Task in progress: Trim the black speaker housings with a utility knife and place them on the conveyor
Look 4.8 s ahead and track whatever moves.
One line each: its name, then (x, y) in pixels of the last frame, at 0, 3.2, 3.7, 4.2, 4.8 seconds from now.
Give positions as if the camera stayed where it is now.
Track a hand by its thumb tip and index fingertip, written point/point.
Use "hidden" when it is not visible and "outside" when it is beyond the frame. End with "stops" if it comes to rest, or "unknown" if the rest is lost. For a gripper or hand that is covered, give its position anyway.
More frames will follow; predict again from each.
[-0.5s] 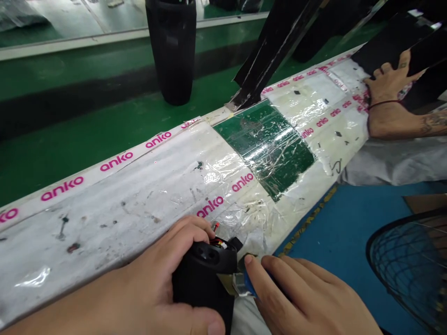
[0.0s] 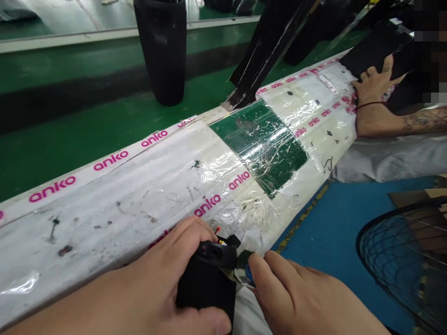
blue utility knife: (247, 274) (239, 284) (284, 287) (269, 289) (250, 291)
black speaker housing: (207, 287) (198, 310) (197, 314) (216, 322) (195, 315)
left hand: (216, 318)/(216, 259) outside/(204, 284) (207, 333)/(201, 287) outside/(203, 243) outside/(206, 268)
right hand: (284, 290)/(247, 269) (267, 301)/(236, 276) (301, 300)/(275, 296) unknown

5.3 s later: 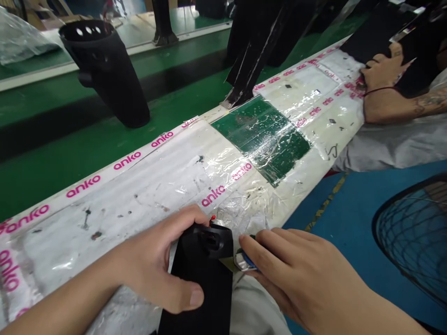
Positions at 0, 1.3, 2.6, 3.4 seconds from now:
blue utility knife: (245, 261) (239, 269) hidden (240, 272)
black speaker housing: (200, 282) (199, 282) (203, 291) (207, 287)
left hand: (197, 303)/(209, 237) (198, 301)/(208, 245) (212, 307)/(198, 260) (211, 311)/(205, 253)
right hand: (254, 257)/(238, 245) (259, 263)/(238, 259) unknown

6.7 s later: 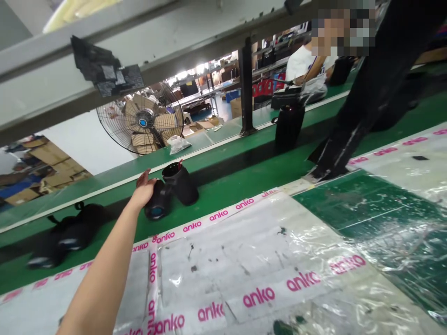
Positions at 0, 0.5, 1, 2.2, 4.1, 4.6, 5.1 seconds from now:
black speaker housing: (182, 183) (201, 216) outside outside outside outside outside
left hand: (161, 175)/(158, 170) (200, 210)/(189, 183) outside/(298, 295) outside outside outside outside

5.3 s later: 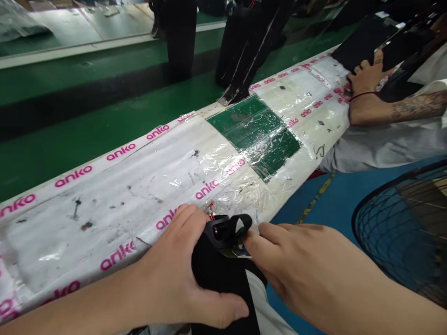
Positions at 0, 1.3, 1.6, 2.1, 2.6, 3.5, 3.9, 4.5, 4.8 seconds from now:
blue utility knife: (243, 248) (254, 273) (247, 252) (246, 258) (243, 257) (248, 256) (250, 255) (246, 252) (243, 249)
black speaker housing: (221, 274) (198, 289) (202, 278) (207, 267) (209, 266) (205, 281) (212, 275) (212, 267) (212, 265)
left hand: (238, 301)/(209, 249) (220, 296)/(206, 239) (223, 295)/(208, 236) (225, 296)/(209, 239) (225, 292)/(215, 247) (217, 266)/(203, 253) (216, 277)/(219, 248) (217, 281)/(218, 248) (219, 283)/(220, 249)
right hand: (279, 258)/(252, 258) (264, 274)/(241, 254) (263, 258)/(239, 242) (268, 265)/(238, 244) (275, 271)/(242, 248) unknown

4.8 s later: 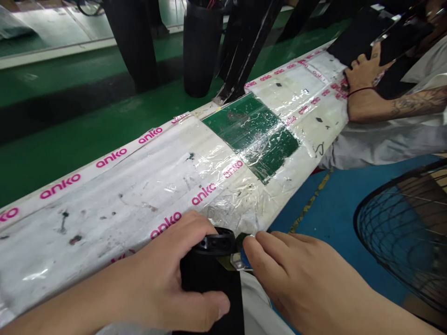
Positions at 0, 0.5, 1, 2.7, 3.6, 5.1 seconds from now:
blue utility knife: (243, 259) (242, 253) (306, 263) (308, 264) (231, 254) hidden
black speaker housing: (210, 281) (212, 291) (190, 323) (197, 306) (197, 286) (194, 322)
left hand: (217, 302)/(217, 263) (222, 295)/(213, 265) (204, 297)/(198, 276) (208, 319)/(210, 246) (214, 328)/(204, 257) (220, 296)/(191, 272)
right hand: (276, 270)/(240, 250) (278, 276)/(255, 269) (309, 258)/(293, 263) (306, 253)/(293, 254) (251, 250)/(230, 252) unknown

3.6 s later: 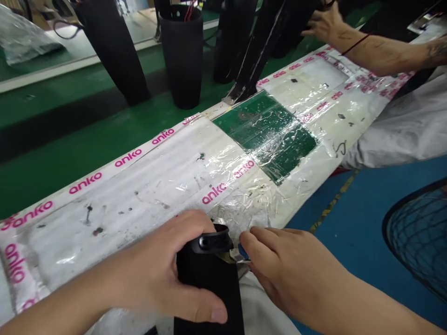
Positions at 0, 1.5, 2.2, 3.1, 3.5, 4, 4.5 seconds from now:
blue utility knife: (241, 253) hidden (239, 262) (242, 260) (239, 253) (315, 263) (277, 277)
black speaker housing: (208, 281) (205, 314) (206, 287) (208, 281) (210, 292) (205, 294) (224, 296)
left hand: (224, 322)/(214, 254) (231, 293)/(202, 268) (225, 286)/(203, 261) (222, 283)/(208, 259) (230, 275)/(209, 261) (213, 283)/(196, 266) (200, 290)/(214, 229)

